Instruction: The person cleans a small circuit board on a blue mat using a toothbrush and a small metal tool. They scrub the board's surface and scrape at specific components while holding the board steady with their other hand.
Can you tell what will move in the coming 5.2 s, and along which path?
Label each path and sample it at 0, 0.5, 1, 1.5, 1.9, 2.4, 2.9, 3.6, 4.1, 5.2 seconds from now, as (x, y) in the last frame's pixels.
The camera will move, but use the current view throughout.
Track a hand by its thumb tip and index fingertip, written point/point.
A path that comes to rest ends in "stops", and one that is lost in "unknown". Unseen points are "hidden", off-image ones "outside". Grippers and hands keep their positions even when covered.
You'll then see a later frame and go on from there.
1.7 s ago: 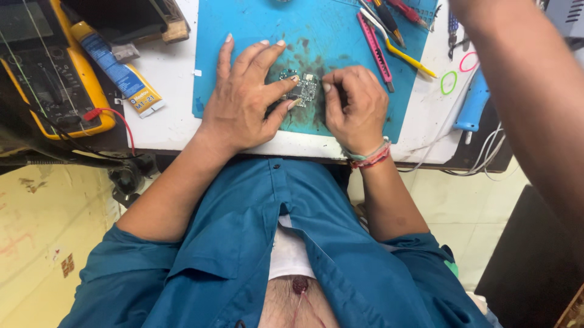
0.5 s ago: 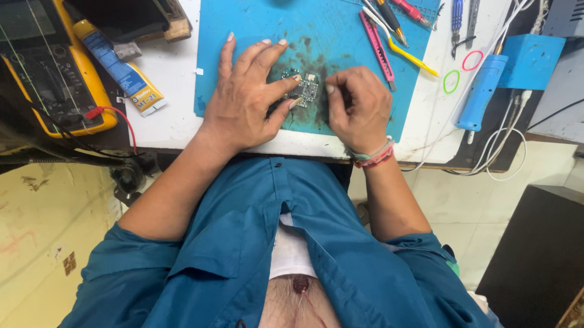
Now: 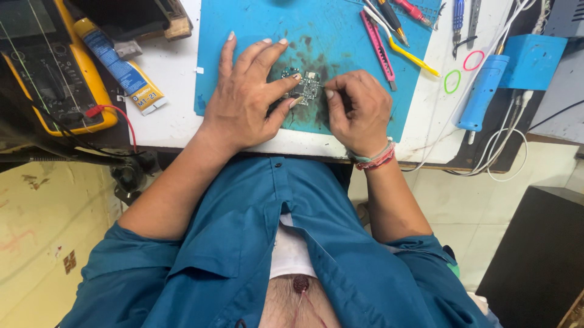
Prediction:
small thin metal blade: (321, 86) (319, 87) (311, 97) (303, 107) (319, 83) (317, 85) stops
left hand: (293, 104)/(294, 80) (294, 103)/(294, 81) (297, 108)/(298, 82) (295, 108)/(292, 100) (296, 105)/(301, 87) stops
right hand: (329, 88)/(330, 88) (328, 88)/(330, 87) (321, 97)/(317, 92) (310, 111)/(309, 103) (326, 89)/(327, 84) (323, 88)/(325, 88) stops

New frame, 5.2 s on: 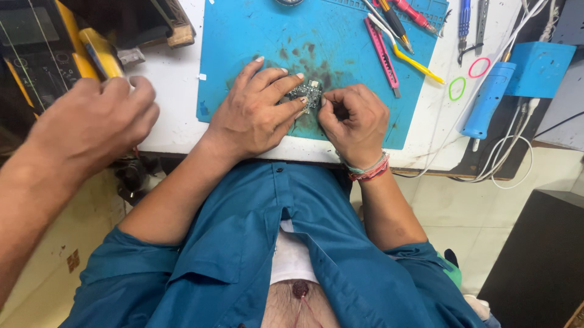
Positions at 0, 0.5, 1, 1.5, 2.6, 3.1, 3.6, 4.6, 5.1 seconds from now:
small thin metal blade: (320, 97) (321, 97) (328, 84) (303, 109) (308, 89) stops
left hand: (300, 114)/(305, 97) (299, 114)/(307, 97) (308, 119)/(288, 76) (294, 112)/(300, 105) (301, 125)/(297, 100) stops
right hand: (326, 101)/(329, 100) (327, 101)/(330, 99) (333, 95)/(334, 89) (311, 118)/(311, 108) (310, 91)/(316, 93) stops

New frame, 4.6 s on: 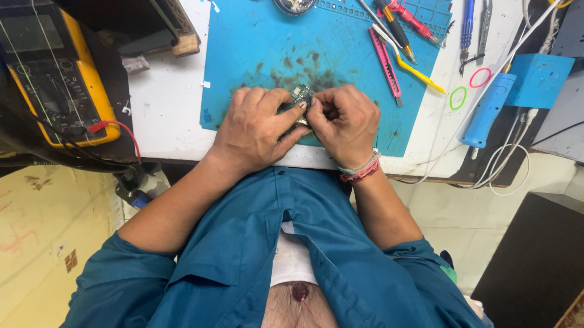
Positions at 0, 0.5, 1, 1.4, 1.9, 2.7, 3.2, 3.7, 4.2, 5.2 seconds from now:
small thin metal blade: (312, 96) (314, 95) (313, 96) (312, 95) (312, 96) (312, 95) (312, 96) (312, 95) (312, 95) (322, 87)
right hand: (315, 100)/(320, 102) (316, 98)/(322, 100) (315, 100)/(320, 102) (314, 100)/(319, 102) (314, 101)/(319, 102) (315, 99)/(320, 102) (315, 99)/(320, 102) (315, 100)/(320, 102) (314, 100)/(319, 102) (327, 92)/(330, 91)

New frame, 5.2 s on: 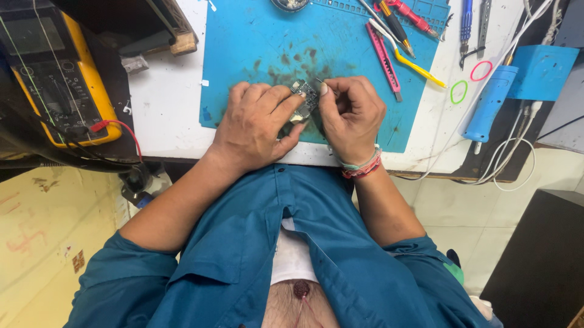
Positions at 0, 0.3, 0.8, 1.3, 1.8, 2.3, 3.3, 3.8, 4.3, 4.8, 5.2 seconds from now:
small thin metal blade: (320, 81) (320, 85) (312, 103) stops
left hand: (301, 127)/(301, 95) (282, 118)/(296, 95) (297, 123)/(300, 104) stops
right hand: (326, 86)/(329, 85) (326, 89)/(329, 90) (315, 105)/(319, 106) stops

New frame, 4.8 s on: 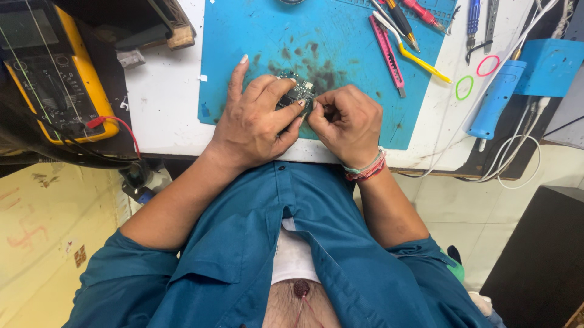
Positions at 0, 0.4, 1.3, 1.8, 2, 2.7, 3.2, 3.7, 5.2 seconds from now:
small thin metal blade: (313, 98) (312, 99) (313, 98) (325, 76) (330, 67) (350, 30) stops
yellow and white toothbrush: (409, 56) (409, 56) (409, 56) (409, 56) (409, 56) (409, 56) (412, 50) (342, 120) (336, 113)
right hand: (316, 102)/(322, 104) (316, 101)/(322, 104) (316, 102)/(322, 103) (304, 119)/(308, 115) (314, 113)/(318, 111) (429, 42)/(435, 30) (415, 58)/(418, 47) (345, 130)/(338, 107) (324, 108)/(316, 94)

